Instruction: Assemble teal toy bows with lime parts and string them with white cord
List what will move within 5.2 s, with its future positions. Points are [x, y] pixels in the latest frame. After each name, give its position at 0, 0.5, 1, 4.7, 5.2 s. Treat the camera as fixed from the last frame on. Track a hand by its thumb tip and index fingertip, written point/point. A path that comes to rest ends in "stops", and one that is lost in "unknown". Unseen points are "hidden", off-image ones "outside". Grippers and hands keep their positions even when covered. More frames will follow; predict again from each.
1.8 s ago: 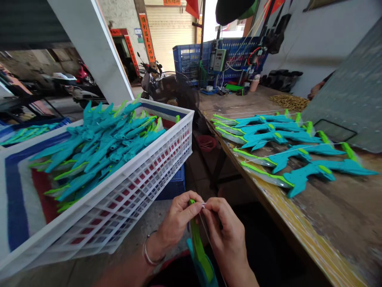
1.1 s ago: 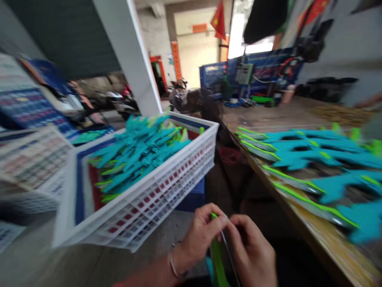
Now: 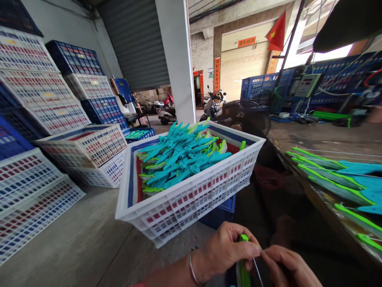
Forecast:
teal toy bow with lime tips: [244, 269] outside outside hidden outside
white cord: [258, 271] [259, 278] outside hidden hidden

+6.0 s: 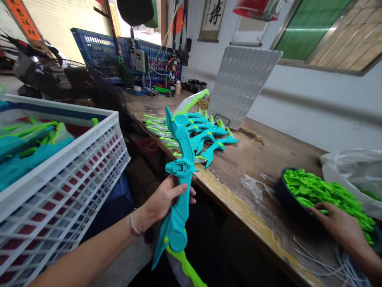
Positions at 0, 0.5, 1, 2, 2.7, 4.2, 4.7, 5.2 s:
teal toy bow with lime tips: [181, 169] [184, 183] [197, 215] [192, 251] [195, 248] [187, 237] [183, 216] [191, 206]
small lime plastic cap: hidden [245, 193] [211, 255] [191, 257] [195, 250] hidden hidden hidden
left hand: [190, 181]/[191, 177] [189, 189]/[191, 193] [197, 230]/[193, 224] [185, 262]/[186, 258] [194, 260]/[188, 248] [181, 245]/[187, 218] [185, 224]/[182, 216] [192, 211]/[191, 204]
right hand: [302, 202]/[316, 211] [248, 197]/[246, 193] [220, 253]/[213, 249] [197, 252]/[192, 253] [195, 246]/[196, 234] [310, 193]/[310, 191] [302, 191]/[308, 189] [202, 218]/[202, 216]

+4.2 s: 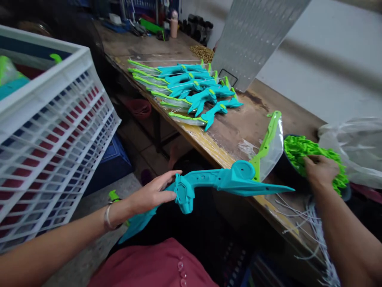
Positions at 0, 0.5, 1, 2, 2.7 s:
teal toy bow with lime tips: [184, 191] [181, 174] [190, 165] [192, 178] [187, 173]
small lime plastic cap: hidden hidden [198, 172] [196, 181] [186, 175]
left hand: [179, 197]/[184, 176] [183, 180]/[180, 174] [191, 169]/[190, 163] [195, 180]/[188, 177] [192, 185]/[181, 188]
right hand: [305, 158]/[305, 156] [302, 155]/[308, 153] [201, 176]/[202, 173] [195, 182]/[196, 177] [288, 203]/[281, 199]

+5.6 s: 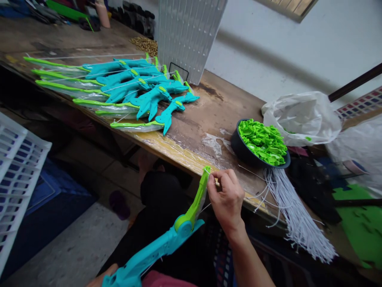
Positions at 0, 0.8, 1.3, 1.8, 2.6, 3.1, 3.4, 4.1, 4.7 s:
teal toy bow with lime tips: hidden [135, 252] [157, 228] [138, 256] hidden hidden hidden outside outside
small lime plastic cap: hidden [136, 262] [157, 233] hidden hidden hidden hidden hidden hidden
white cord: [206, 207] [169, 241] hidden hidden hidden hidden hidden hidden [57, 271]
right hand: [213, 175]/[210, 178] [220, 173]/[218, 172] unknown

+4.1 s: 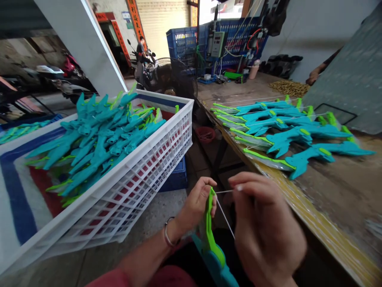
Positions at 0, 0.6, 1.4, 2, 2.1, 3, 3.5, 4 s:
teal toy bow with lime tips: [214, 255] [215, 245] [235, 254] [229, 256] [230, 256] [234, 264] [235, 261] [234, 259]
white cord: [224, 215] [231, 229] [244, 242] [240, 243] [240, 244] [245, 252] [242, 254] [241, 254]
left hand: [212, 185]/[216, 187] [222, 192]/[219, 196] [233, 196]/[227, 202] [224, 191]/[222, 205] [225, 192]/[223, 206] [232, 208]/[227, 212] [230, 208]/[225, 214] [231, 206]/[225, 214]
right hand: [236, 189]/[231, 191] [230, 191]/[230, 194] [231, 194]/[234, 204] [233, 200]/[230, 211] [234, 201]/[233, 209] [236, 206]/[238, 210] [238, 212]/[235, 215] [240, 213]/[236, 217]

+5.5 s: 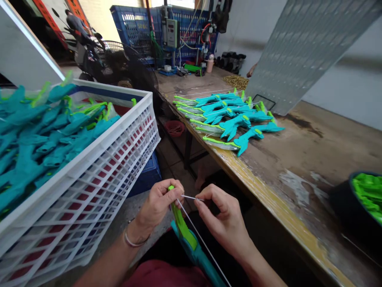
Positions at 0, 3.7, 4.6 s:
teal toy bow with lime tips: [191, 243] [268, 129] [268, 129]
teal toy bow with lime tips: hidden [224, 204] [221, 223]
left hand: [184, 188]/[180, 198] [247, 201]/[238, 192] [221, 216]/[222, 206]
right hand: [198, 199]/[198, 207] [372, 203]/[376, 205] outside

